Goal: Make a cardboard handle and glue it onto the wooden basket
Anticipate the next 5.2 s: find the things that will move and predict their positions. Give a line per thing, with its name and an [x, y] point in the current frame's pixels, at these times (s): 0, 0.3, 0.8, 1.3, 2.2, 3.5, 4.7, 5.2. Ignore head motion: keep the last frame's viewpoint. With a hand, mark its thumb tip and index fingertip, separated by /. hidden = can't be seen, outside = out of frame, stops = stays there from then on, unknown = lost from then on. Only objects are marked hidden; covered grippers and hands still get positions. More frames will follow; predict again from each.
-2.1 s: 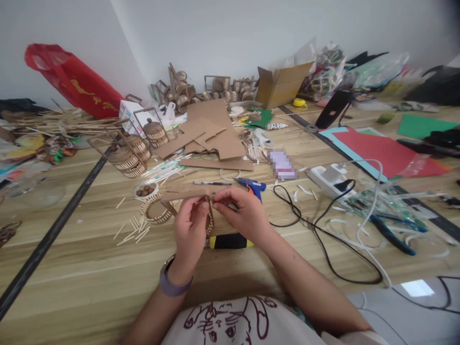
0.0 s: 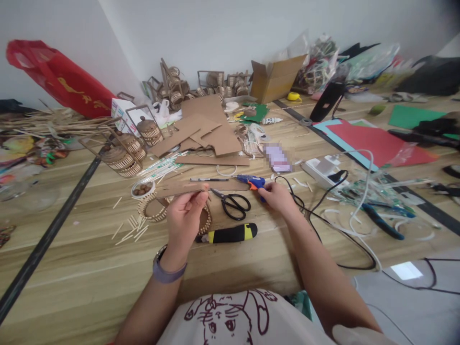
blue hot glue gun: [256, 183] [268, 176] [250, 205] [241, 210] [237, 211] [238, 211] [260, 188] [258, 187]
right hand: [259, 190]/[261, 197] [264, 193]/[266, 186] [248, 202]/[242, 213] [241, 203]/[235, 217] [238, 203]/[234, 222] [239, 205]/[238, 227] [250, 183]/[250, 191] [251, 181]/[257, 193]

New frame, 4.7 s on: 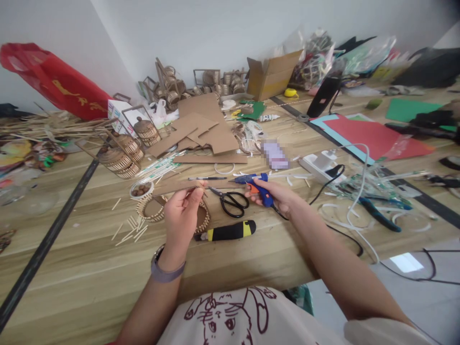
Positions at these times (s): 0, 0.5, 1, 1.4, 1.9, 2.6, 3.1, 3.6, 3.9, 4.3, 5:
left hand: [201, 187]/[202, 183] [202, 187]/[204, 186] [204, 188]/[205, 185] [204, 188]/[206, 184] [204, 187]/[205, 184] [202, 188]/[205, 184] [202, 188]/[206, 183] [203, 188]/[209, 186] [204, 190]/[211, 187] [196, 189]/[205, 182] [195, 190]/[204, 186]
right hand: [248, 181]/[248, 188] [249, 178]/[255, 190] [206, 196]/[197, 189] [208, 196]/[199, 192] [205, 196]/[199, 194] [204, 196]/[199, 195] [202, 197]/[201, 198] [202, 198]/[200, 192] [202, 195]/[199, 195] [193, 196]/[195, 198] [193, 200]/[191, 199]

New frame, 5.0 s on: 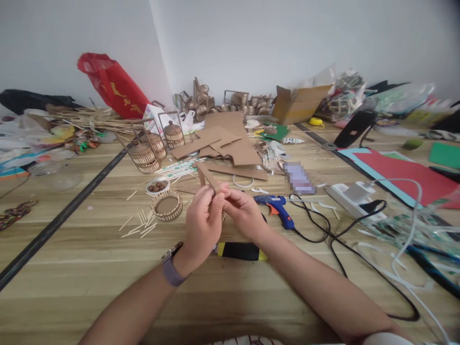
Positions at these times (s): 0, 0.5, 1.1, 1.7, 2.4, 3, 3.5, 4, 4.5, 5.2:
round wooden basket with cardboard handle: [224, 218] hidden hidden hidden hidden hidden [199, 220] [209, 227] stops
left hand: [220, 192]/[229, 191] [226, 194]/[233, 191] [229, 195]/[234, 192] [229, 195]/[237, 191] [229, 195]/[236, 191] [231, 195]/[235, 192] [234, 202]/[230, 187] [185, 205]/[193, 196] [196, 204]/[205, 209] [194, 205]/[204, 210]
right hand: [217, 202]/[212, 202] [221, 201]/[218, 204] [229, 200]/[223, 200] [230, 200]/[224, 200] [229, 200]/[224, 200] [232, 196]/[222, 199] [234, 194]/[231, 201] [235, 198]/[231, 205] [236, 199]/[231, 204] [234, 198]/[224, 196]

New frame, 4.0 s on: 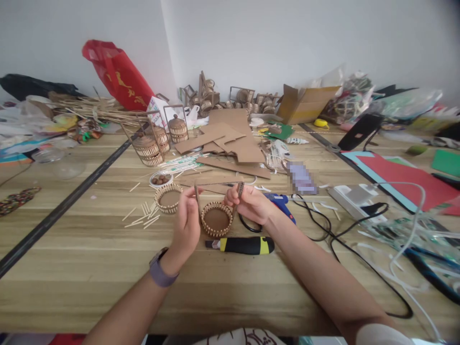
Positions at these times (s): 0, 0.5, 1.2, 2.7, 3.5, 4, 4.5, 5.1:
round wooden basket tier without handle: [170, 199] [170, 199] [170, 199] [170, 199] [170, 199] [170, 199] [169, 200] [205, 260]
left hand: [192, 197]/[199, 189] [202, 197]/[210, 202] [200, 198]/[209, 203] [202, 197]/[208, 199] [201, 197]/[209, 200] [175, 190]/[178, 184] [175, 207]/[178, 202] [187, 275]/[192, 280]
right hand: [243, 193]/[237, 200] [244, 194]/[238, 199] [241, 192]/[230, 191] [237, 197]/[237, 191] [242, 177]/[259, 192] [255, 166]/[259, 177] [252, 168]/[265, 183] [249, 181]/[247, 183]

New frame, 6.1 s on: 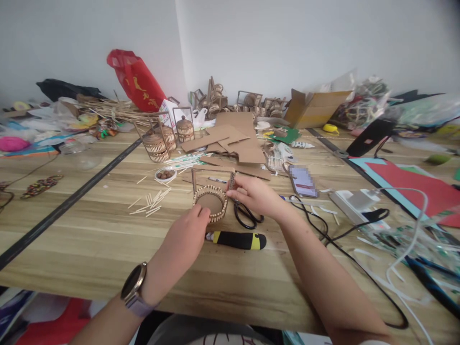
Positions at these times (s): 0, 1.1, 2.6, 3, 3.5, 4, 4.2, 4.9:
round wooden basket with cardboard handle: [213, 213] [209, 214] [208, 212] [206, 211] [202, 210] [199, 207] stops
left hand: [201, 219]/[206, 225] [201, 204]/[203, 196] [199, 207]/[199, 203] [186, 190]/[189, 190] [195, 173]/[201, 175] [191, 171]/[196, 175] [194, 163]/[197, 174] [196, 164]/[187, 175]
right hand: [228, 192]/[230, 194] [216, 213]/[218, 212] [219, 212]/[216, 212] [214, 205]/[215, 202] [197, 174]/[195, 173] [197, 174]/[193, 176] [200, 168]/[195, 170] [218, 162]/[223, 178]

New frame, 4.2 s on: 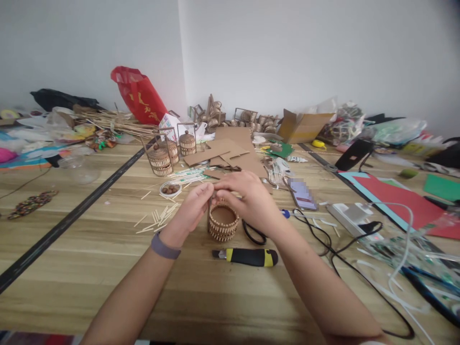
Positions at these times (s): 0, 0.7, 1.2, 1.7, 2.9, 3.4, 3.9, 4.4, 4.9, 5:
left hand: [216, 185]/[215, 194] [214, 184]/[205, 195] [216, 186]/[206, 196] [214, 186]/[207, 197] [212, 187]/[209, 198] [211, 187]/[209, 199] [211, 185]/[209, 200] [219, 188]/[219, 194] [235, 194]/[233, 191] [234, 193]/[232, 193]
right hand: [220, 189]/[214, 191] [237, 184]/[238, 197] [236, 188]/[241, 198] [240, 189]/[241, 196] [236, 192]/[239, 199] [235, 193]/[239, 199] [234, 190]/[237, 197] [235, 189]/[237, 200] [245, 199]/[248, 206] [250, 202]/[252, 209]

